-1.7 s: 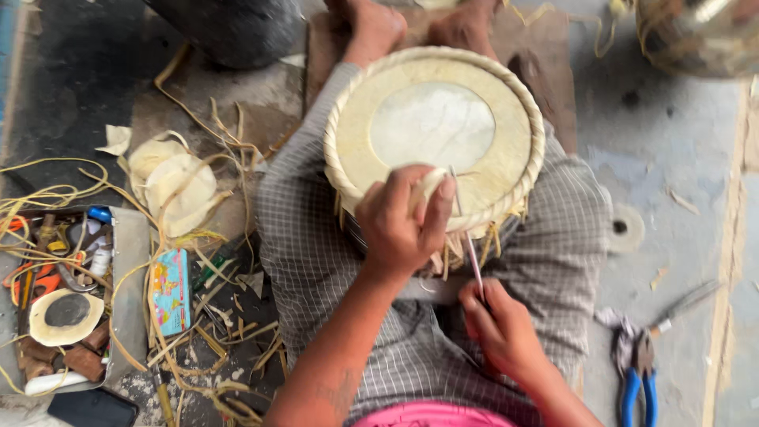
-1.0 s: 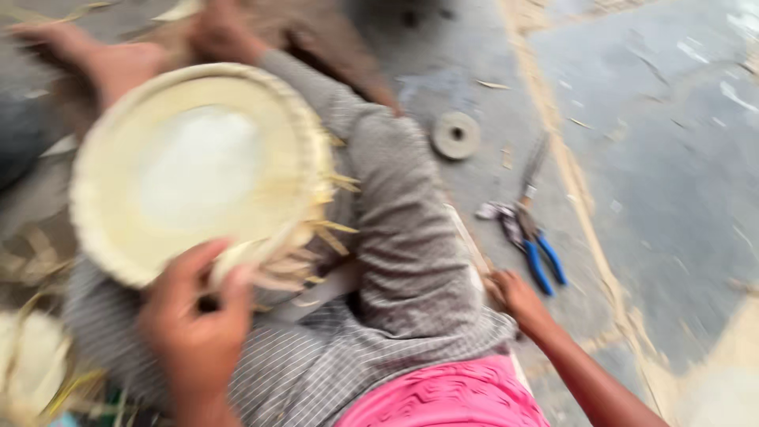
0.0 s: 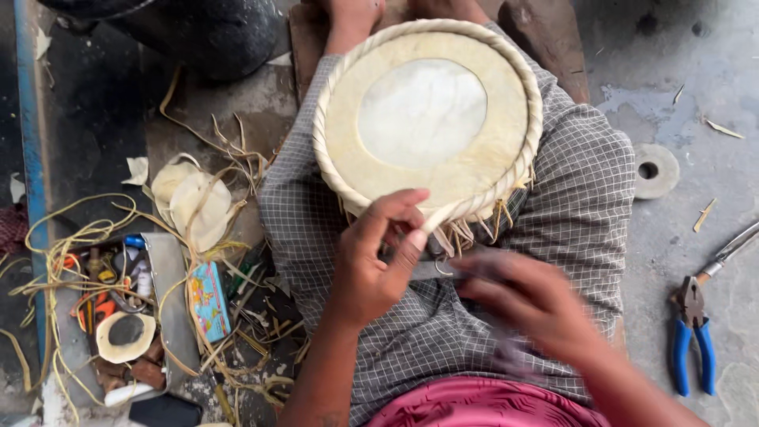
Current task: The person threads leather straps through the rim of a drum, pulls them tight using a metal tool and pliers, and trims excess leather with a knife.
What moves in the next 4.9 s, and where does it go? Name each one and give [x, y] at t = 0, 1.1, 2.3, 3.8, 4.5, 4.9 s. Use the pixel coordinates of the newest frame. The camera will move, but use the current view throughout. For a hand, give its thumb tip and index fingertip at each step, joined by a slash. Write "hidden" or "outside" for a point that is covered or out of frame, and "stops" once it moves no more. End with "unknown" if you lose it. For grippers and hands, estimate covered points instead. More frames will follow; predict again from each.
drum with cream hide head and braided leather rim: [427, 130] [414, 154] [385, 127] [378, 150] [380, 157] [392, 148]
small purple-grey cloth rag: [508, 344] [437, 337] [441, 233] [464, 255] [426, 285] [438, 324]
left hand: [421, 231]/[420, 199] [403, 170]/[398, 180] [419, 227]/[405, 207] [392, 222]/[378, 219] [407, 251]/[405, 262] [357, 199]/[383, 190]
right hand: [487, 296]/[472, 275] [453, 226]/[440, 238] [457, 233]/[449, 227] [497, 231]/[470, 203] [433, 270]/[416, 251] [467, 227]/[476, 258]

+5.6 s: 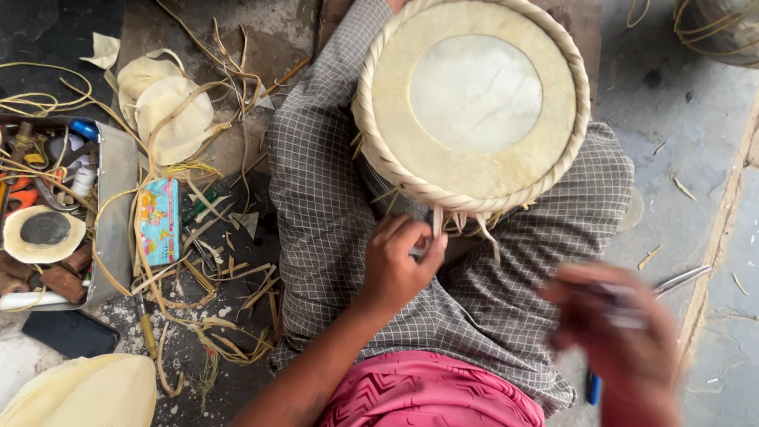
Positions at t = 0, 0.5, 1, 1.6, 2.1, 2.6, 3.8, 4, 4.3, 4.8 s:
drum with cream hide head and braided leather rim: [472, 109] [477, 116] [478, 114] [455, 99] [505, 80] [498, 102] [500, 100] [500, 98] [494, 117] [499, 113]
metal awl with wooden handle: hidden hidden hidden hidden hidden [541, 310] [502, 273] [497, 260] [499, 264] [526, 263]
small purple-grey cloth rag: [614, 306] [449, 255] [467, 267] [583, 241] [606, 338] stops
left hand: [449, 230]/[432, 240] [469, 166]/[460, 163] [461, 168]/[453, 170] [450, 213]/[444, 198] [489, 146]/[471, 135] [502, 132]/[481, 113] [500, 123]/[480, 118] [497, 138]/[480, 133] [490, 198]/[477, 187] [521, 208]/[502, 191]
right hand: [588, 294]/[575, 268] [464, 225]/[444, 242] [466, 245]/[446, 242] [576, 219]/[572, 236] [540, 384]/[559, 366] [563, 363]/[564, 315] [534, 311]/[502, 282] [505, 307]/[517, 264] [495, 304]/[511, 261] [569, 174]/[577, 150]

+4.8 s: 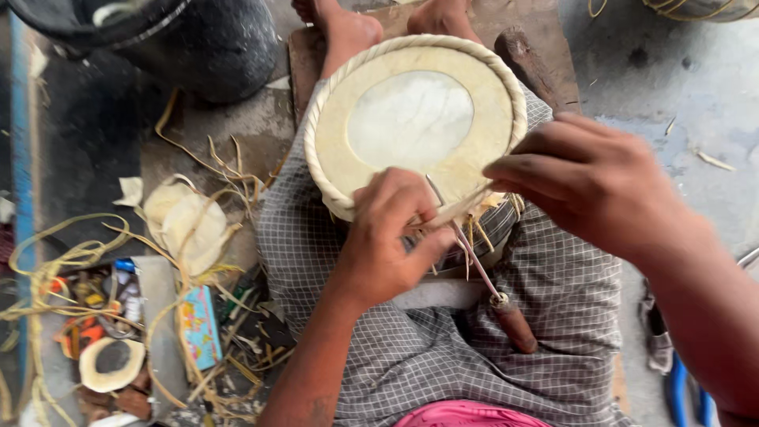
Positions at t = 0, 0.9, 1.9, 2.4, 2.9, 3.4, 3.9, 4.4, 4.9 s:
left hand: [449, 234]/[425, 223] [423, 191]/[410, 190] [434, 187]/[421, 190] [429, 181]/[421, 179] [427, 184]/[419, 185] [425, 182]/[415, 176] [420, 184]/[412, 190] [425, 177]/[415, 185] [414, 207]/[395, 205]
right hand: [488, 191]/[486, 168] [469, 122]/[460, 119] [473, 151]/[470, 138] [436, 178]/[432, 162] [454, 159]/[455, 148] [439, 175]/[442, 162] [466, 135]/[468, 133] [451, 146]/[449, 141] [454, 160]/[440, 121]

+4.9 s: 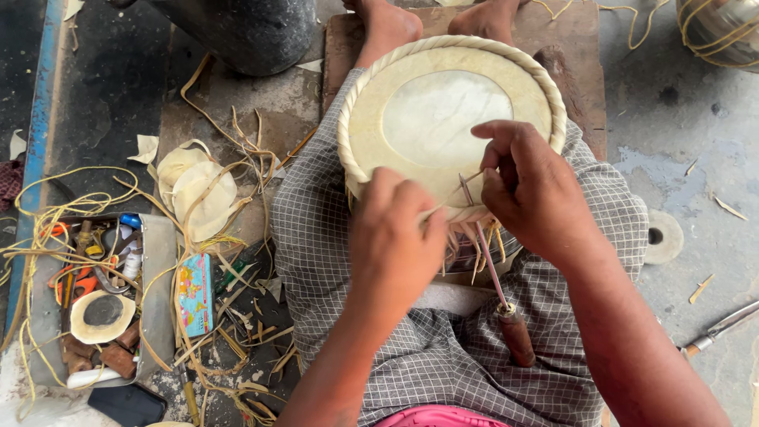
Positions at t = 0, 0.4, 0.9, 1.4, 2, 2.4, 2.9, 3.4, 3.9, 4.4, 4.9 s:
drum with cream hide head and braided leather rim: [452, 140] [446, 143] [449, 149] [437, 137] [407, 165] [459, 156] [459, 156] [459, 156] [459, 156] [463, 148] [450, 151]
metal awl with wooden handle: [499, 291] [499, 291] [530, 356] outside [665, 365] stops
blue-handled pliers: [700, 397] [700, 397] [700, 397] [700, 397] [648, 353] [719, 389] [521, 298] [510, 295] [517, 304] [555, 361] [508, 372]
left hand: [443, 214]/[425, 208] [465, 193]/[448, 183] [461, 176]/[457, 176] [442, 172]/[423, 173] [421, 257]/[408, 255] [475, 287]/[454, 282] [477, 293]/[465, 298] [479, 300]/[463, 308] [465, 304]/[450, 274] [443, 267]/[411, 225] [479, 277]/[460, 286]
right hand: [488, 172]/[482, 134] [507, 177]/[516, 153] [528, 382]/[513, 386] outside [613, 376]/[641, 353] [679, 408]/[682, 376] [507, 371]/[489, 303] [503, 363]/[492, 298] [502, 354]/[500, 305] [535, 408]/[517, 352] outside/[503, 368]

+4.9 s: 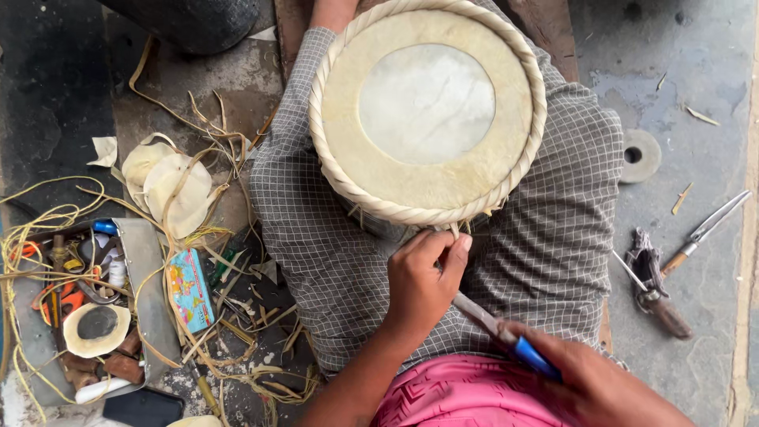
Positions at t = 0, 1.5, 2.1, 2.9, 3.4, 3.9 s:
drum with cream hide head and braided leather rim: [427, 116] [439, 116] [444, 111] [438, 102] [445, 98] [445, 98]
blue-handled pliers: [512, 342] [511, 287] [495, 243] [519, 304] [557, 305] hidden
left hand: [473, 243]/[456, 254] [463, 161]/[444, 161] [446, 158]/[432, 158] [440, 152]/[420, 155] [466, 205]/[449, 208] [466, 234]/[456, 242]
right hand: [531, 379]/[508, 324] [489, 304]/[476, 268] [479, 269]/[475, 240] [496, 312]/[483, 285] [531, 320]/[514, 276] [476, 301]/[455, 261]

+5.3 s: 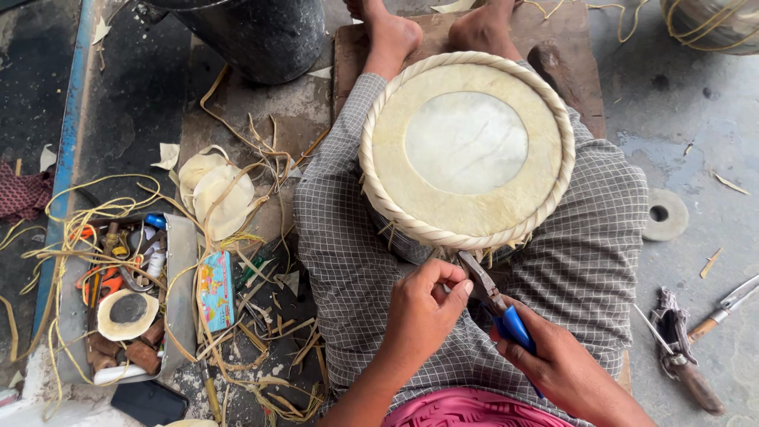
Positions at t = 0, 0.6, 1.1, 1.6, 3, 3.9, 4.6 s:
blue-handled pliers: [504, 314] [520, 327] [536, 363] [503, 325] [550, 360] [487, 324] [712, 330]
left hand: [469, 281]/[460, 278] [472, 212]/[466, 209] [452, 265]/[426, 262] [453, 270]/[437, 277] [439, 250]/[430, 256] [442, 224]/[442, 210] [427, 202]/[424, 205]
right hand: [496, 344]/[491, 311] [511, 363]/[504, 342] [539, 401]/[529, 339] [499, 363]/[497, 300] [542, 391]/[532, 325] [470, 348]/[463, 286] [684, 341]/[723, 321]

